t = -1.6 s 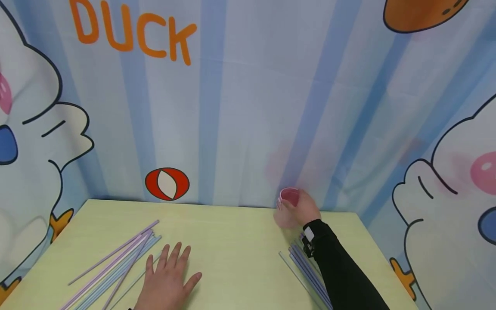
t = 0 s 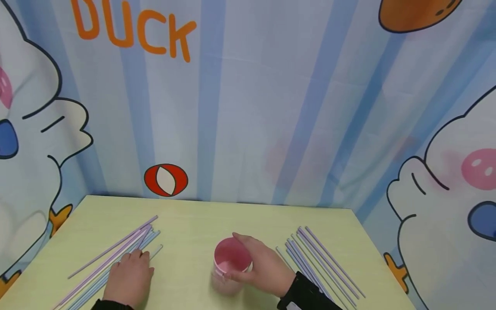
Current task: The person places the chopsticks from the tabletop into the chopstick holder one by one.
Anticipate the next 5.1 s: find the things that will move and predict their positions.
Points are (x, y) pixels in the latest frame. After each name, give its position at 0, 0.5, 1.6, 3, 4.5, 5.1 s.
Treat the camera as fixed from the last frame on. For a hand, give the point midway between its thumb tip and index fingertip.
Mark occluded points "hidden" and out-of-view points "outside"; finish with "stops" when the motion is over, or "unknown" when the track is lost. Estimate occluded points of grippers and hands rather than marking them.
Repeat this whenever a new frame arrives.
pale green chopstick: (139, 270) (140, 272) (146, 248) (200, 227) (214, 249) (214, 249)
left hand: (159, 255) (157, 249) (164, 211) (195, 197) (201, 229) (150, 238)

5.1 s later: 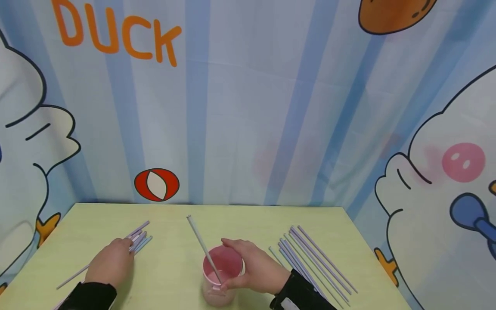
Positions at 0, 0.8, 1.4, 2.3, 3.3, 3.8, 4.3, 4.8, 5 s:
purple chopstick: (118, 270) (120, 269) (124, 252) (164, 211) (189, 227) (199, 242) (205, 250) stops
left hand: (141, 244) (135, 244) (139, 236) (164, 193) (188, 210) (200, 227) (207, 238) (194, 241) (170, 244)

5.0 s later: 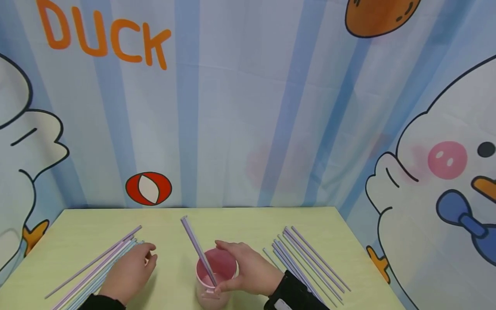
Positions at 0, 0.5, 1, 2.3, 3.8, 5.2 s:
light blue chopstick: hidden (110, 275) (111, 275) (133, 271) (179, 225) (198, 252)
left hand: (163, 248) (128, 258) (130, 260) (153, 248) (176, 202) (198, 237)

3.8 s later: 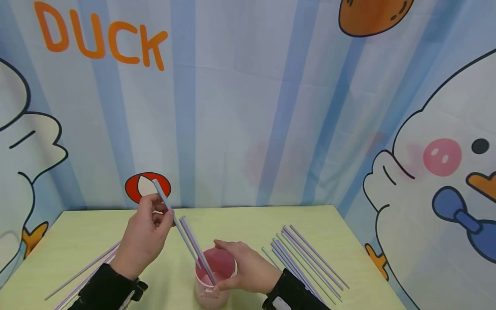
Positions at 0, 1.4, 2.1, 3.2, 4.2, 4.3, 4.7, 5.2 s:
light blue chopstick: (177, 225) (197, 252) stops
light blue chopstick: hidden hidden hidden (114, 277) (134, 284) (135, 281) (134, 262) (149, 237)
left hand: (175, 202) (197, 237) (150, 252) (136, 265) (152, 264) (153, 260) (151, 239) (154, 208)

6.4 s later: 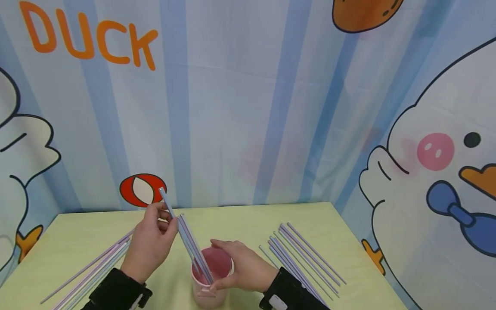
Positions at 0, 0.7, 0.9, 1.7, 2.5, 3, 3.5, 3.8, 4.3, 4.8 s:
light blue chopstick: (181, 232) (189, 244) (191, 248) stops
pale green chopstick: hidden hidden hidden (99, 277) (99, 277) (100, 277) (104, 278) (111, 279) (127, 286) (132, 280)
left hand: (178, 208) (187, 225) (190, 229) (188, 236) (128, 258) (125, 263) (124, 265) (129, 266) (145, 270) (149, 257)

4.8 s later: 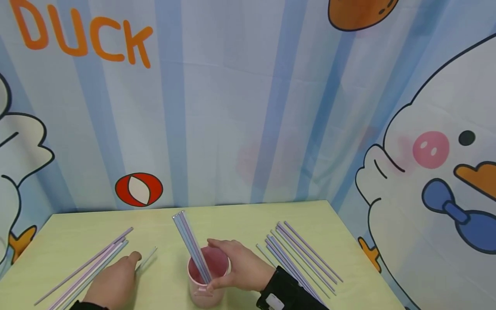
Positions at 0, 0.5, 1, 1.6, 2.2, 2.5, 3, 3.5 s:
pale green chopstick: (128, 281) (127, 262) (135, 223) (157, 214) (177, 233) (181, 239) (185, 246) (189, 251)
left hand: (146, 257) (143, 238) (143, 206) (154, 191) (173, 206) (178, 214) (183, 225) (189, 234)

